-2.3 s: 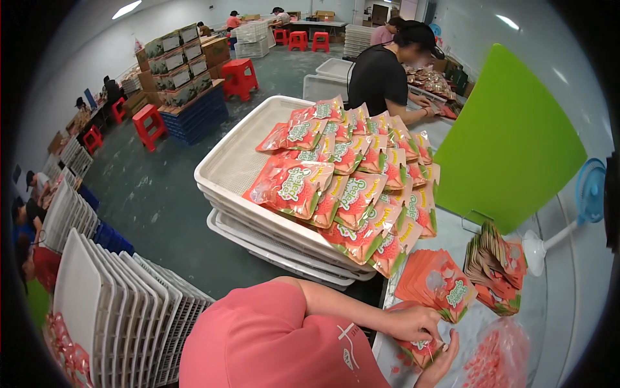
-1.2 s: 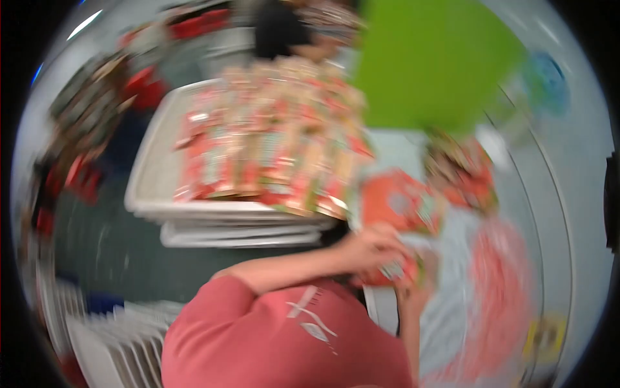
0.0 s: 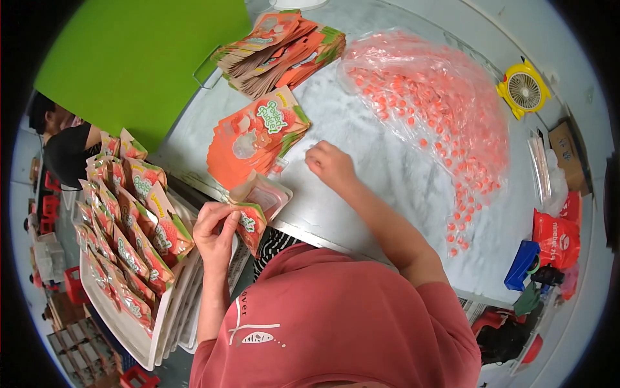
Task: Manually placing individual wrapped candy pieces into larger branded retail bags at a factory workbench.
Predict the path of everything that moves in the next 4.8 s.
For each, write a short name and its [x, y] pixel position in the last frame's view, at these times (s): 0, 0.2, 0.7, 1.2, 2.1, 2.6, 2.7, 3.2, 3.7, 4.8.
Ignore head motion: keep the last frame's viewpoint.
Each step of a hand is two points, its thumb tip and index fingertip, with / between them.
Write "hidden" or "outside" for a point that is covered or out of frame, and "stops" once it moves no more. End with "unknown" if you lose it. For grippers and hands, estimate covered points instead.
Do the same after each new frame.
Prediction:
orange Peeled Fudge pouch: [256, 209] [267, 204] [300, 208] [308, 205] [270, 214] [292, 204] [296, 210] [303, 227] [315, 228] [325, 249]
handful of wrapped orange candies: [318, 160] [325, 158] [320, 179] [319, 178] hidden hidden hidden hidden hidden hidden
left hand: [237, 214]/[235, 208] [248, 208]/[247, 201] [287, 201]/[287, 194] [295, 198]/[297, 191] [245, 222]/[243, 215] [276, 205]/[275, 198] [283, 205]/[284, 197] [295, 213]/[301, 207] [295, 219]/[302, 209] [310, 236]/[318, 230]
right hand: [309, 161]/[309, 158] [319, 161]/[319, 157] [313, 182]/[325, 177] [318, 165]/[313, 149] [285, 180]/[278, 172] [331, 187]/[331, 183] [307, 215]/[310, 202] [325, 249]/[311, 235] [332, 248]/[324, 221] [341, 276]/[332, 264]

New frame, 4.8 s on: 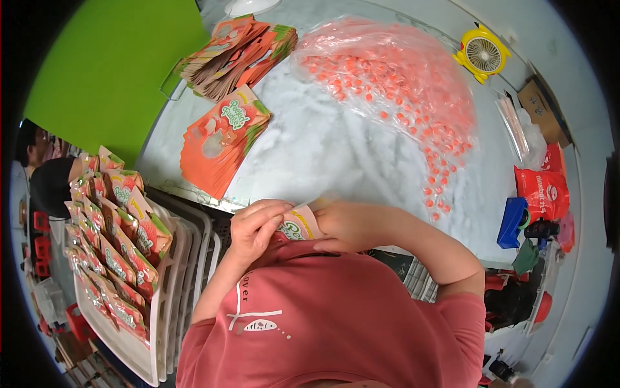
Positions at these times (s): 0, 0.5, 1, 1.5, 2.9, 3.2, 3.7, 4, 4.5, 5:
orange Peeled Fudge pouch: [296, 226] [298, 203] [309, 210] [313, 224] [300, 183] [205, 216] [108, 317] [112, 298] [98, 285] hidden
left hand: [280, 215]/[286, 207] [275, 211]/[278, 201] [276, 196]/[281, 193] [300, 210]/[300, 209] [253, 166]/[263, 172] [149, 224]/[158, 224] [77, 305]/[84, 309] [105, 304]/[102, 301] [82, 274]/[74, 271] [256, 132]/[245, 111]
right hand: [317, 251]/[307, 240] [333, 216]/[333, 211] [339, 196]/[338, 179] [313, 215]/[329, 207] [335, 180]/[337, 178] [331, 181]/[328, 185] [311, 193]/[311, 197] [317, 194]/[315, 198] [315, 198]/[310, 201] [314, 200]/[308, 202]

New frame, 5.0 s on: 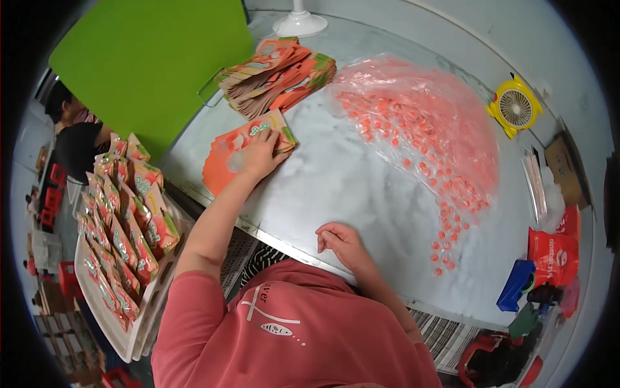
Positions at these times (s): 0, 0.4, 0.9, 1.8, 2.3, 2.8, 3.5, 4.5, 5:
orange Peeled Fudge pouch: [254, 141] [272, 165] [314, 214] [335, 227] [338, 227] [326, 214] [320, 193] [357, 202] [335, 231]
orange Peeled Fudge pouch: hidden [264, 149] [269, 174] [269, 171] [259, 166] [251, 173] stops
left hand: [284, 156]/[277, 133] [290, 182]/[292, 167] [308, 222]/[313, 201] [278, 165]/[278, 140] [252, 143]/[253, 137] [352, 232]/[339, 229] [348, 228]/[337, 233] [359, 248]/[352, 249] [346, 269]/[370, 243]
right hand: [325, 234]/[318, 235] [334, 223]/[323, 226] [351, 222]/[347, 223] [375, 237]/[373, 242] [378, 239]/[375, 245] [350, 239]/[352, 245] [348, 241]/[353, 237] [353, 221]/[352, 205] [353, 245]/[346, 227]

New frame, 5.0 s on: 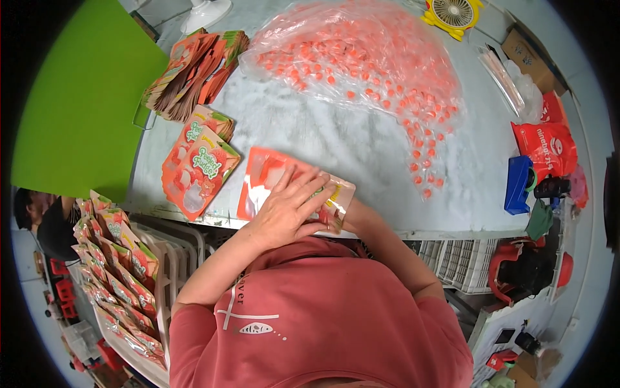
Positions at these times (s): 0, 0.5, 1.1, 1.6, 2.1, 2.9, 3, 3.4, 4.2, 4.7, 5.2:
orange Peeled Fudge pouch: [294, 191] [301, 217] [281, 208] [249, 212] [236, 208] [235, 212] [236, 211] [240, 211] stops
cluster of wrapped orange candies: [426, 180] [426, 180] [428, 174] [331, 180] [298, 181] stops
left hand: [322, 225]/[333, 188] [314, 227]/[312, 205] [270, 195]/[274, 188] [235, 209]/[239, 200] [216, 202]/[215, 194] [213, 208]/[213, 200] [213, 207]/[214, 200] [219, 207]/[219, 199] [220, 206]/[221, 199] stops
right hand: [320, 197]/[307, 182] [312, 225]/[302, 218] [416, 174]/[427, 157] [383, 169]/[384, 155] [369, 183]/[369, 170] [361, 141]/[371, 123] [384, 135]/[395, 118] [385, 160]/[386, 145] [382, 179]/[381, 167] [374, 179]/[369, 166] [385, 166]/[379, 151]

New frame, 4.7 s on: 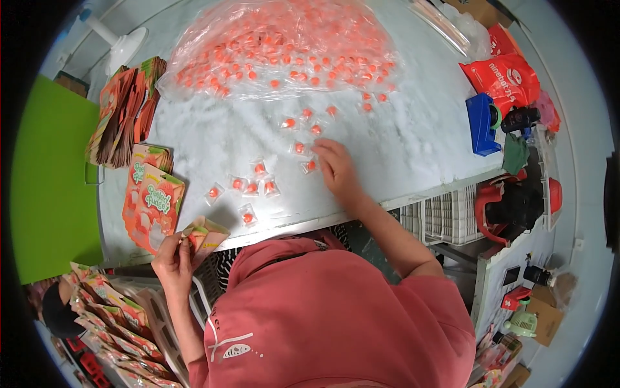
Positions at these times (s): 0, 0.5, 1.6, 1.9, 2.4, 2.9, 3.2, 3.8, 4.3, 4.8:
orange Peeled Fudge pouch: [203, 238] [203, 239] [192, 245] [191, 250] [193, 250] [197, 242] [198, 239] stops
cluster of wrapped orange candies: [247, 189] [247, 189] [246, 191] [226, 193] [224, 185] [236, 181] stops
handful of wrapped orange candies: [309, 118] [309, 118] [309, 118] [309, 118] [309, 118] [309, 118] [309, 118] [309, 118] [313, 137] [297, 163]
left hand: [182, 240]/[179, 233] [183, 242]/[181, 236] [173, 250]/[170, 244] [172, 254]/[170, 246] [170, 253]/[169, 247] [176, 243]/[176, 236] stops
right hand: [323, 163]/[314, 151] [331, 145]/[320, 132] [259, 209]/[247, 170] [233, 213]/[218, 180] [230, 197]/[218, 177] [310, 137]/[306, 122] [341, 128]/[339, 116] [344, 124]/[343, 112] [305, 145]/[302, 124] [370, 104]/[387, 95]

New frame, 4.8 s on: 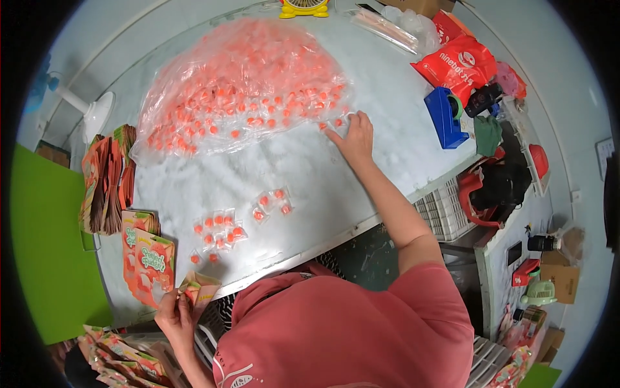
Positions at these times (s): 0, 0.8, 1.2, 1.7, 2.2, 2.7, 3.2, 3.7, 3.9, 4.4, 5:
orange Peeled Fudge pouch: [199, 292] [202, 291] [203, 291] [200, 293] [199, 287] [195, 285] [196, 273] [198, 263] [199, 261] [200, 258] [197, 265]
handful of wrapped orange candies: [271, 205] [271, 205] [271, 205] [271, 205] [271, 205] [257, 211] [259, 201] [211, 236] [207, 238] [200, 235] hidden
right hand: [328, 130]/[343, 117] [333, 161]/[330, 150] [320, 107]/[316, 102] [340, 123]/[340, 119] [306, 192]/[303, 162] [259, 229]/[246, 196] [253, 204]/[246, 201] [208, 248]/[199, 240] [203, 244]/[204, 234] [186, 227]/[193, 222] [210, 207]/[197, 195]

